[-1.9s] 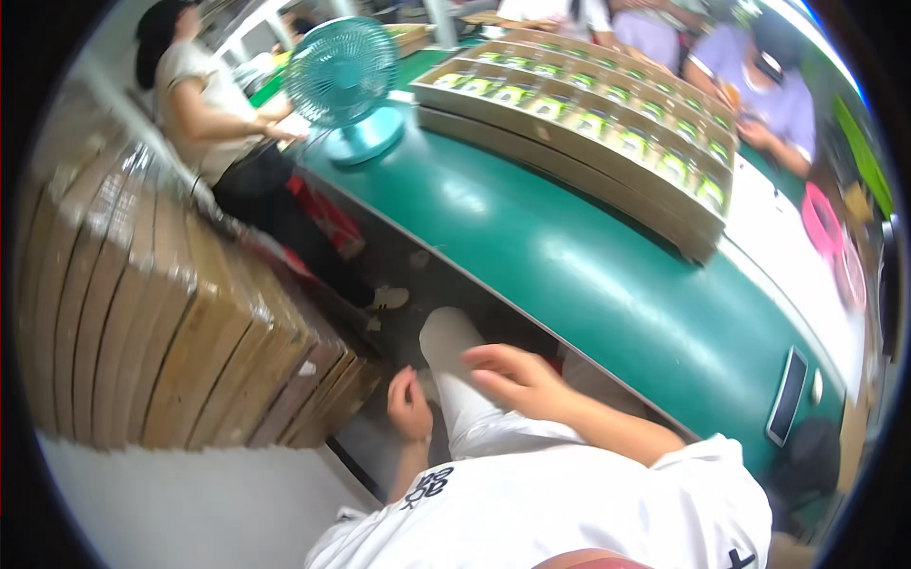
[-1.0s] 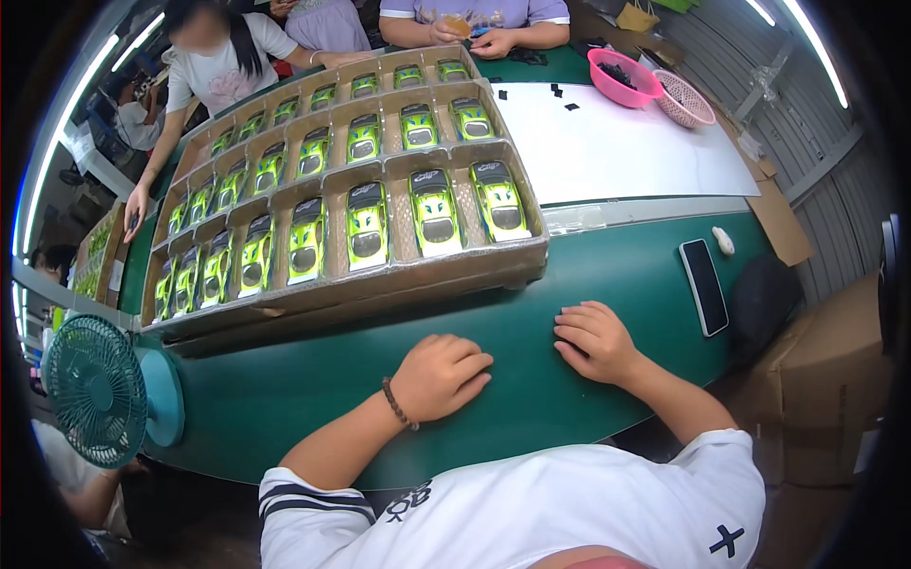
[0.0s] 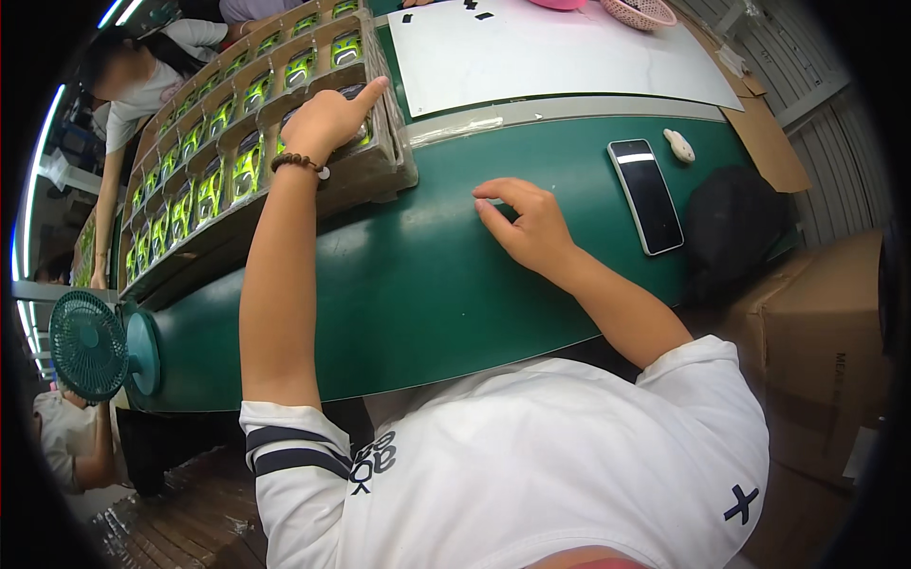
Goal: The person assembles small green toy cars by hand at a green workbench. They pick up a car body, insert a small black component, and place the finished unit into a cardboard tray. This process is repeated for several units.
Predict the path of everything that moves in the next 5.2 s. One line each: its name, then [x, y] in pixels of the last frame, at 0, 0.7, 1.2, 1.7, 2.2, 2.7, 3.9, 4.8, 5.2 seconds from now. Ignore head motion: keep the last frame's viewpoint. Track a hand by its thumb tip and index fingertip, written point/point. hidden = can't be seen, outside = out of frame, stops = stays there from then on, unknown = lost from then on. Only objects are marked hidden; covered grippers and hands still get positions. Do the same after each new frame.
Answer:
green toy car body: [357, 125] [225, 221] [226, 278] [243, 280] [355, 244] [383, 247] [360, 308] [388, 285] [395, 291]
small black plastic part: hidden hidden hidden [427, 3] [373, 231] [386, 226] [464, 142] [390, 224] [389, 243]
left hand: [387, 83]/[330, 118] [200, 222]/[260, 168] [201, 283]/[254, 234] [235, 316]/[242, 230] [393, 263]/[341, 207] [411, 277]/[370, 221] [410, 357]/[302, 246] [409, 328]/[362, 215] [413, 325]/[369, 217]
right hand: [480, 205]/[476, 196] [411, 35]/[419, 31] [404, 22]/[411, 18] outside [384, 229]/[383, 214] [404, 229]/[401, 221] [469, 155]/[465, 142] [414, 246]/[392, 237] [403, 258]/[397, 250]

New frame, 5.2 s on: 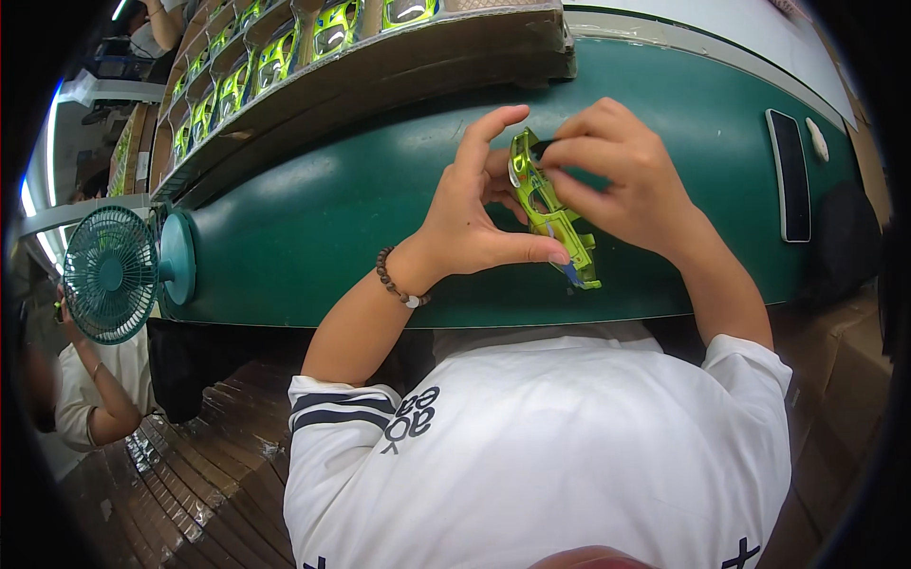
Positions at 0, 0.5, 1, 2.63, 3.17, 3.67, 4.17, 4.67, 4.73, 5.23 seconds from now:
green toy car body: [552, 211] [544, 189] [560, 208] [527, 157] [534, 168] [527, 198] [537, 187] [538, 173] [540, 173] [551, 166]
small black plastic part: [545, 147] [532, 125] [545, 146] [534, 125] [538, 138] [523, 170] [524, 159] hidden hidden hidden
left hand: [561, 259]/[523, 107] [559, 233]/[502, 90] [564, 259]/[516, 93] [546, 195]/[513, 114] [499, 173]/[526, 126] [524, 181]/[526, 160] [525, 165]/[525, 152] [522, 150]/[512, 146] [521, 149]/[512, 146] [519, 152]/[523, 110]
right hand: [560, 170]/[555, 158] [546, 170]/[538, 143] [560, 177]/[557, 158] [559, 138]/[560, 125] [559, 146]/[565, 133] [545, 170]/[555, 162] [550, 168]/[560, 154] [550, 145]/[557, 140] [550, 144]/[557, 138] [573, 140]/[566, 117]

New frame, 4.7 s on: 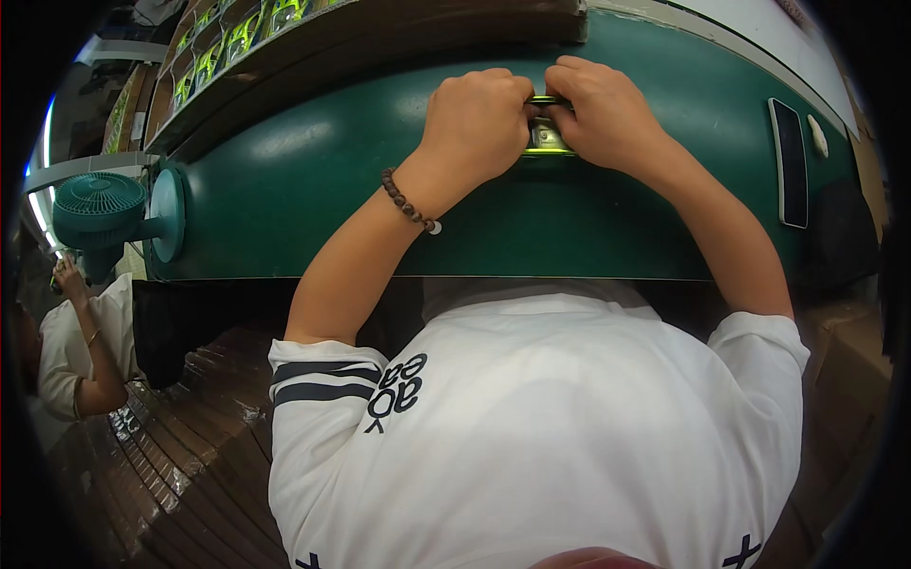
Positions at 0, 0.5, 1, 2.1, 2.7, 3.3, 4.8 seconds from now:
green toy car body: [544, 131] [557, 120] [553, 106] [570, 106] [569, 90] [533, 97] [521, 70]
left hand: [527, 105]/[518, 102] [525, 106]/[533, 64] [552, 150]/[557, 123] [555, 161]/[560, 137] [546, 126]/[544, 49] [459, 61]/[496, 27] [512, 110]/[505, 50]
right hand: [556, 103]/[563, 99] [580, 97]/[575, 73] [601, 91]/[584, 78] [579, 161]/[590, 155] [641, 131]/[646, 128] [687, 78]/[716, 39] outside

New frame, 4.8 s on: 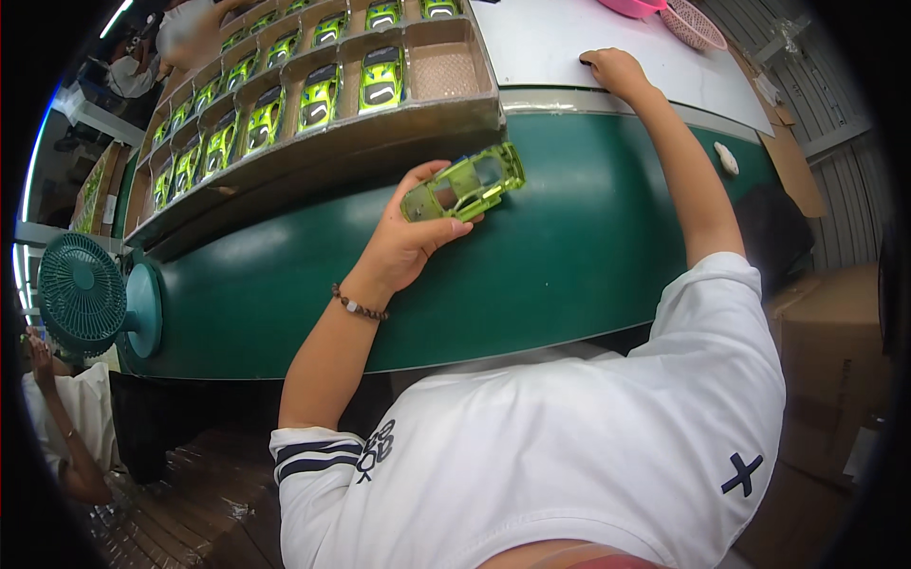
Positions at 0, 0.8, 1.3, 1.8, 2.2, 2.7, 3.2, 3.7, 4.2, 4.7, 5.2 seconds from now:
green toy car body: [463, 185] [474, 187] [485, 190] [488, 189] [488, 188] [479, 198] [475, 192] [462, 189] [469, 189] [464, 188] [457, 183]
small black plastic part: [585, 60] [510, 213] [483, 211] [482, 207] [482, 206] hidden hidden hidden hidden hidden hidden
left hand: [459, 223]/[448, 166] [474, 222]/[461, 176] [480, 227]/[467, 187] [485, 226]/[470, 185] [482, 224]/[469, 184] [471, 229]/[464, 194] [464, 207]/[457, 186] [454, 207]/[443, 186] [468, 222]/[465, 202] [469, 222]/[467, 208] [469, 209]/[464, 205]
right hand: [596, 64]/[584, 57] [526, 202]/[512, 191] [487, 196]/[486, 188] [489, 189]/[487, 184] [490, 186]/[489, 183] [486, 202]/[485, 197] [475, 199]/[493, 196] [480, 218]/[484, 211] [490, 216]/[491, 213] [483, 220]/[494, 212] [479, 216]/[487, 215]

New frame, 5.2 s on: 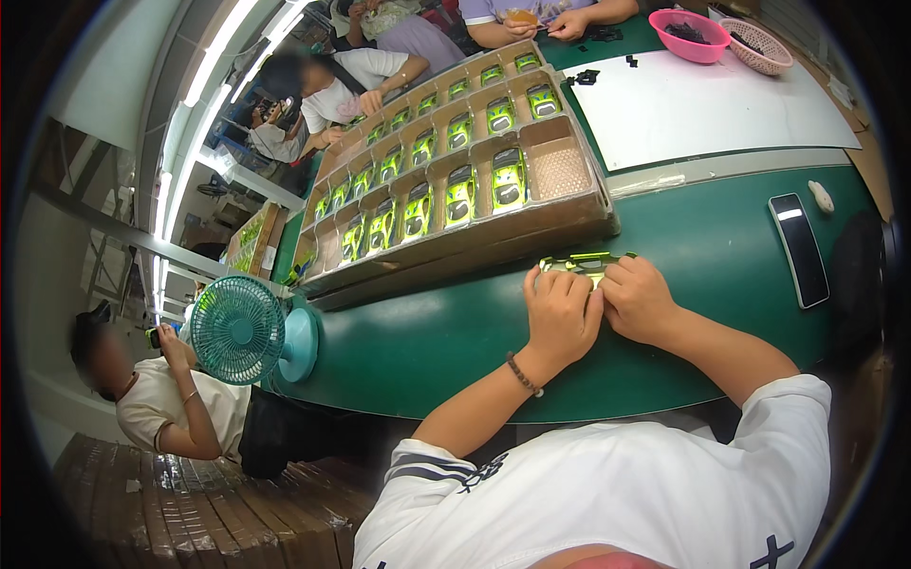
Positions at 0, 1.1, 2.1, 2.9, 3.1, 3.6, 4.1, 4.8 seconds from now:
green toy car body: [584, 269] [596, 279] [592, 300] [610, 300] [600, 306] [603, 326] [596, 339] [585, 355]
left hand: [594, 292]/[590, 288] [584, 308]/[574, 294] [584, 329]/[583, 294] [596, 320]/[595, 294] [583, 308]/[579, 290] [561, 288]/[578, 291] [553, 306]/[573, 316] [542, 312]/[562, 323]
right hand: [604, 297]/[610, 296] [611, 307]/[608, 293] [604, 326]/[606, 301] [599, 298]/[599, 273] [599, 308]/[589, 283] [619, 285]/[606, 271] [619, 299]/[603, 274] [576, 330]/[532, 312]

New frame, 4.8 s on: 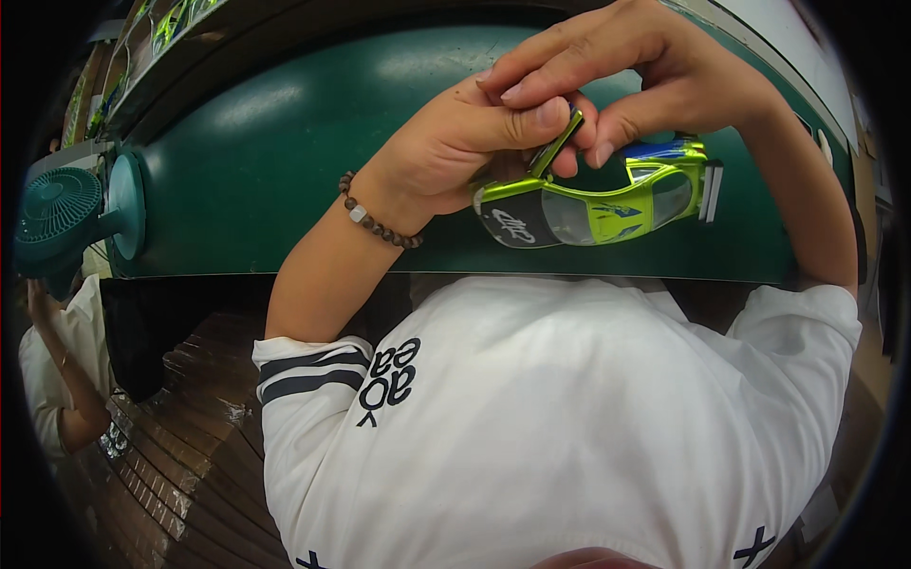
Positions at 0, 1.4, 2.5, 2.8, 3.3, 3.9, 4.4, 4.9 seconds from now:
green toy car body: [598, 196] [637, 92] [578, 101] outside outside outside stops
green toy car body: hidden hidden outside outside outside outside outside [527, 39]
left hand: [552, 101]/[582, 133] [606, 201]/[630, 113] [569, 157]/outside outside outside outside unknown
right hand: [605, 153]/[519, 96] [660, 137]/[676, 128] [636, 171]/[650, 144] outside outside outside unknown

